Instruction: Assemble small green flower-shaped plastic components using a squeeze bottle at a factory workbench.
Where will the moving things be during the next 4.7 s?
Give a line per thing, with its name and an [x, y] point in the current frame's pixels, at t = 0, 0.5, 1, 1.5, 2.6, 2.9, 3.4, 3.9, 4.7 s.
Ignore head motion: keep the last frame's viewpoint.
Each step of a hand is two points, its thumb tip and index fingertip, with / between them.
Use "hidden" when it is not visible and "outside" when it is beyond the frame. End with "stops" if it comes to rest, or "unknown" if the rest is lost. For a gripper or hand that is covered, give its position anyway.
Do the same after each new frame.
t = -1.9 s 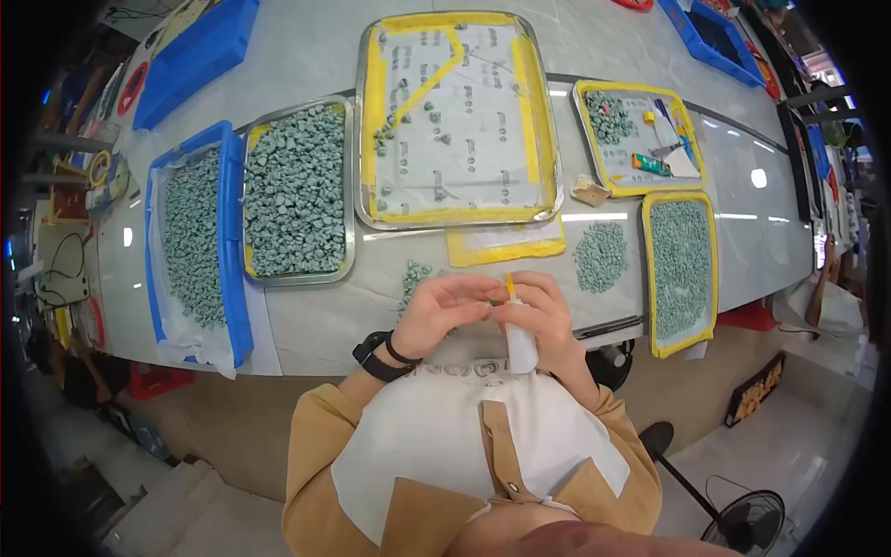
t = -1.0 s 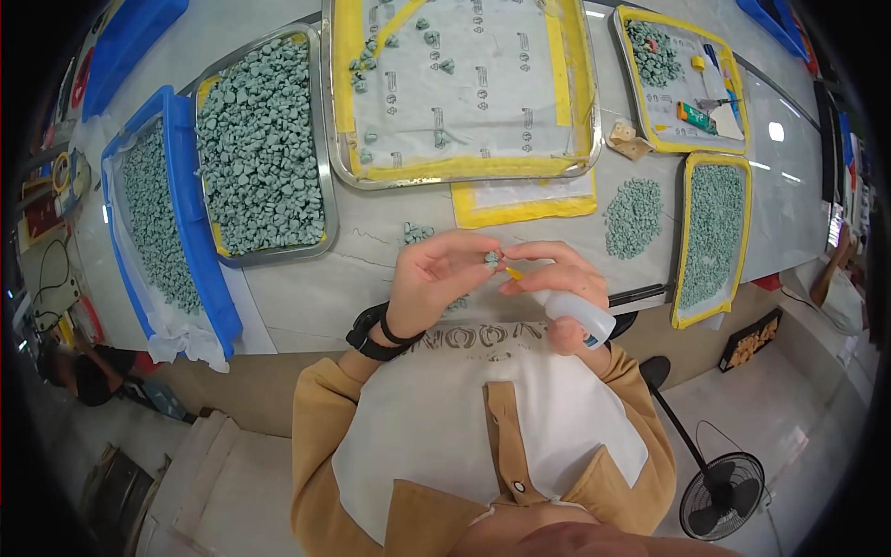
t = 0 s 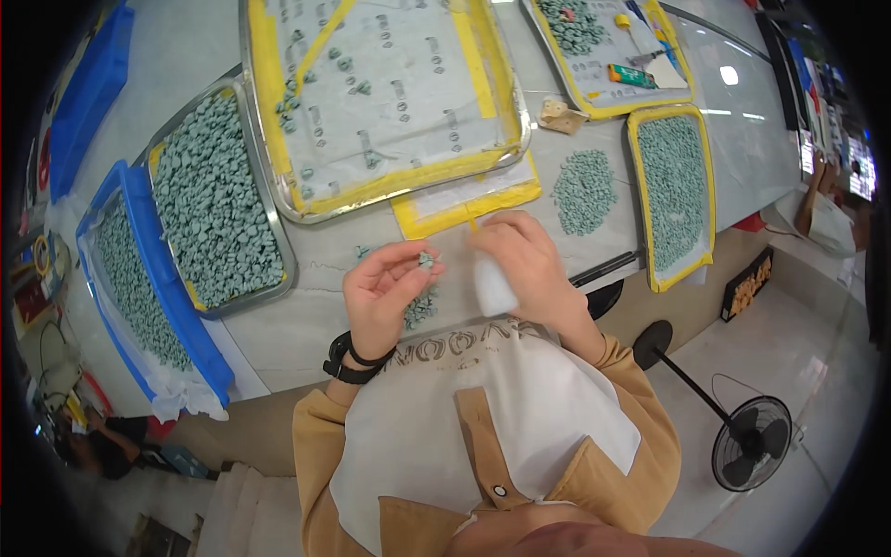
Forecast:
small green plastic flower piece: [425, 260] [433, 265] [448, 277] [467, 287] [455, 284] [457, 287] [452, 280] [453, 276] [447, 280]
left hand: [418, 273]/[420, 243] [425, 278]/[428, 246] [436, 288]/[446, 259] [456, 296]/[469, 261] [442, 297]/[451, 274] [443, 292]/[455, 276] [438, 290]/[446, 270] [441, 289]/[448, 274] [428, 292]/[441, 274]
right hand: [484, 271]/[476, 247] [635, 207]/[640, 197] [621, 208]/[624, 203] [484, 279]/[473, 267] [466, 292]/[470, 282] [463, 293]/[472, 280] [465, 286]/[465, 276] stops

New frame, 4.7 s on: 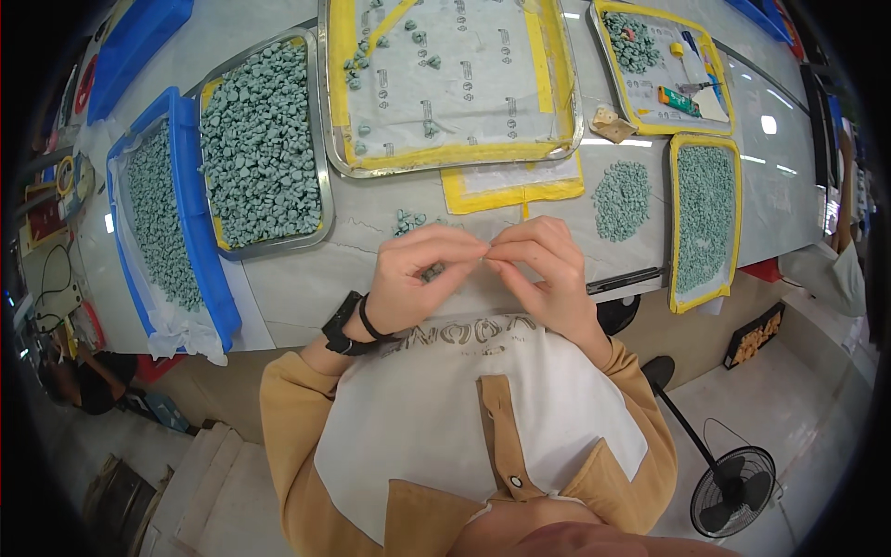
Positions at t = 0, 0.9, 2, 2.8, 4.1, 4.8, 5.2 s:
white squeeze glue bottle with yellow nozzle: [528, 266] [542, 283] [556, 309] [554, 306] [522, 253] stops
small green plastic flower piece: hidden hidden [487, 250] [485, 252] [485, 263] [495, 279] [492, 268]
left hand: [463, 266]/[480, 249] [479, 289]/[495, 282] [470, 256]/[489, 235] [469, 254]/[484, 232] [470, 270]/[489, 247] [482, 282]/[504, 244] [479, 271]/[499, 238]
right hand: [499, 265]/[498, 254] [531, 303]/[529, 255] [519, 312]/[512, 276] [512, 307]/[512, 276] [646, 234]/[650, 228] [516, 262]/[515, 248] [518, 262]/[512, 241]

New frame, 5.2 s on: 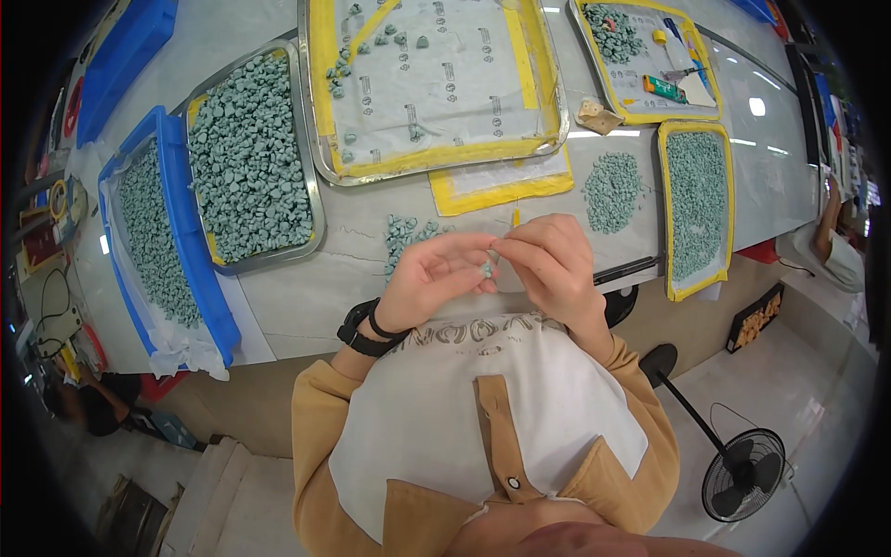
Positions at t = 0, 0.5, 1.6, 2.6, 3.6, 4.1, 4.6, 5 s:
white squeeze glue bottle with yellow nozzle: [510, 262] [510, 262] [510, 262] [510, 262] [517, 259] [592, 311] [577, 305] [571, 297]
small green plastic flower piece: [486, 269] [484, 261] [490, 264] [401, 210] [378, 107] stops
left hand: [473, 272]/[491, 238] [469, 269]/[484, 246] [472, 273]/[489, 251] [390, 223]/[402, 197] [451, 253]/[464, 242] [470, 261]/[483, 244] [463, 257]/[469, 231] [470, 263]/[477, 232]
right hand: [512, 261]/[504, 241] [509, 271]/[502, 260] [505, 273]/[506, 261] outside/[637, 548] [513, 295]/[508, 244] [598, 357]/[554, 265] [576, 331]/[520, 260] [550, 297]/[512, 261]

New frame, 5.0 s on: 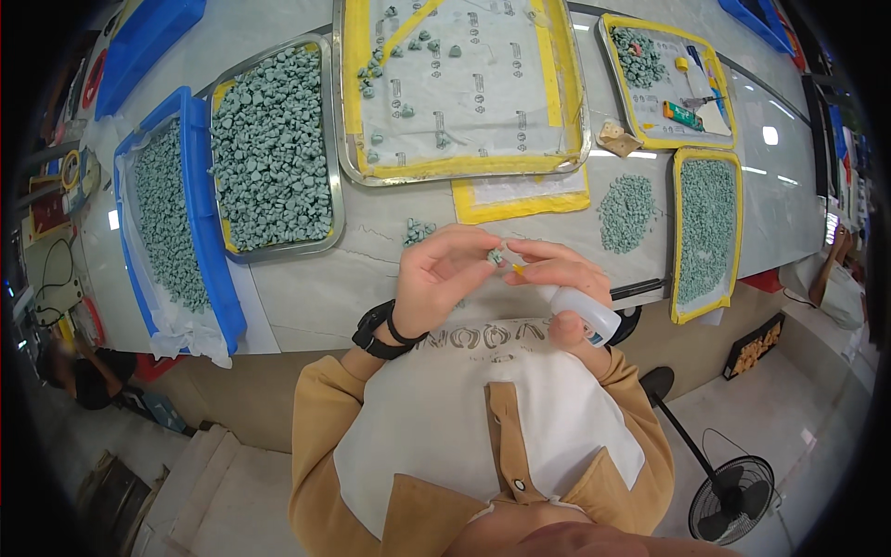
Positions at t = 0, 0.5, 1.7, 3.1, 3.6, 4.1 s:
white squeeze glue bottle with yellow nozzle: [582, 311] [575, 306] [576, 304] [531, 273] stops
small green plastic flower piece: [496, 256] [492, 261] [489, 260] [478, 252] [481, 253] [512, 303]
left hand: [485, 271]/[495, 241] [486, 274]/[498, 245] [487, 274]/[495, 245] [468, 262]/[480, 234] [470, 263]/[485, 236] [498, 313]/[519, 284]
right hand: [563, 308]/[527, 272] [549, 304]/[521, 274] [552, 306]/[527, 273] [666, 216]/[672, 205] [670, 221]/[676, 214] [520, 289]/[533, 281]

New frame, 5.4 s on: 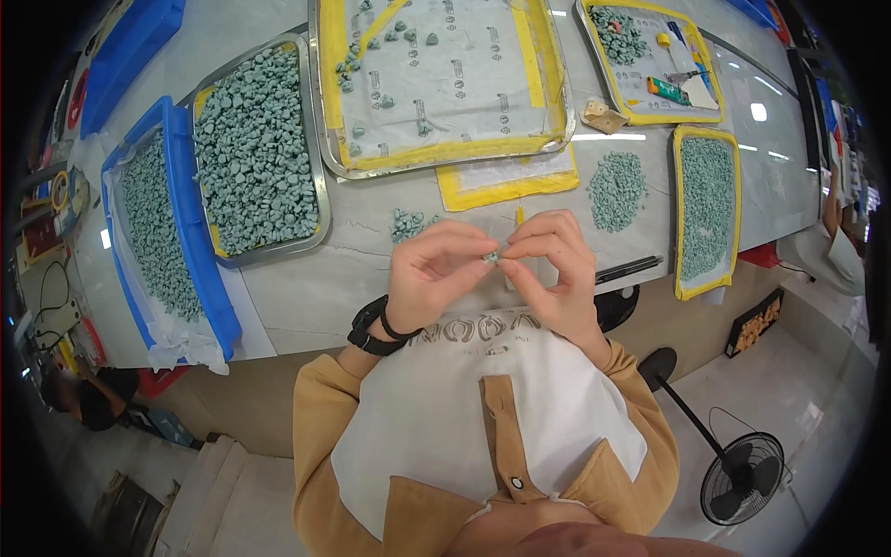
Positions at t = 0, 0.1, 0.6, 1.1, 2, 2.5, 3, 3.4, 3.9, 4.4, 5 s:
white squeeze glue bottle with yellow nozzle: [521, 258] [521, 258] [521, 258] [521, 258] [521, 258] [514, 262] [590, 301] [579, 297] [575, 295] [578, 296] [522, 242]
small green plastic flower piece: hidden hidden hidden hidden hidden hidden [486, 241] [487, 243] [489, 247] [488, 248] [463, 233]
left hand: [478, 269]/[488, 248] [477, 265]/[490, 247] [477, 261]/[490, 246] [483, 264]/[492, 244] [432, 179]/[423, 121] [400, 219]/[411, 199] [477, 256]/[490, 226] [478, 256]/[487, 222] [480, 263]/[485, 235] [479, 263]/[485, 235] [454, 247]/[457, 220]
right hand: [505, 264]/[515, 253] [504, 264]/[512, 254] [510, 263]/[513, 257] [514, 260]/[513, 254] [530, 251]/[542, 214] [522, 298]/[508, 244] [581, 337]/[548, 254] [566, 311]/[522, 262] [544, 289]/[519, 267] [562, 300]/[523, 266] [547, 225]/[526, 206]

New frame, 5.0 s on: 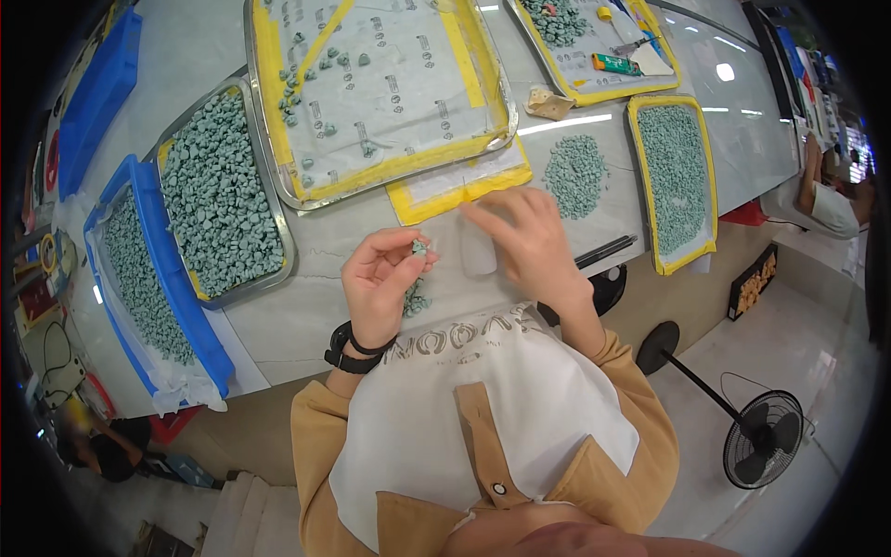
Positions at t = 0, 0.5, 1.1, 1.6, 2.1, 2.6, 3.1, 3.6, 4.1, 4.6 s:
small green plastic flower piece: [419, 248] [439, 264] [480, 304] [446, 254] [453, 262] [455, 261] [408, 240] [412, 242] [448, 258] [448, 258]
left hand: [412, 262]/[411, 236] [432, 278]/[436, 252] [473, 314]/[483, 285] [439, 271]/[440, 238] [442, 275]/[449, 253] [444, 275]/[447, 256] [407, 256]/[404, 232] [410, 256]/[405, 232] [440, 270]/[448, 242] [438, 267]/[449, 242]
right hand: [505, 224]/[479, 209] [617, 191]/[619, 183] [483, 278]/[488, 270] [464, 264]/[472, 259] [455, 265]/[470, 264] [462, 261]/[471, 259] [470, 248]/[463, 232] [459, 236]/[452, 229] [470, 263]/[462, 251] [471, 266]/[463, 253]

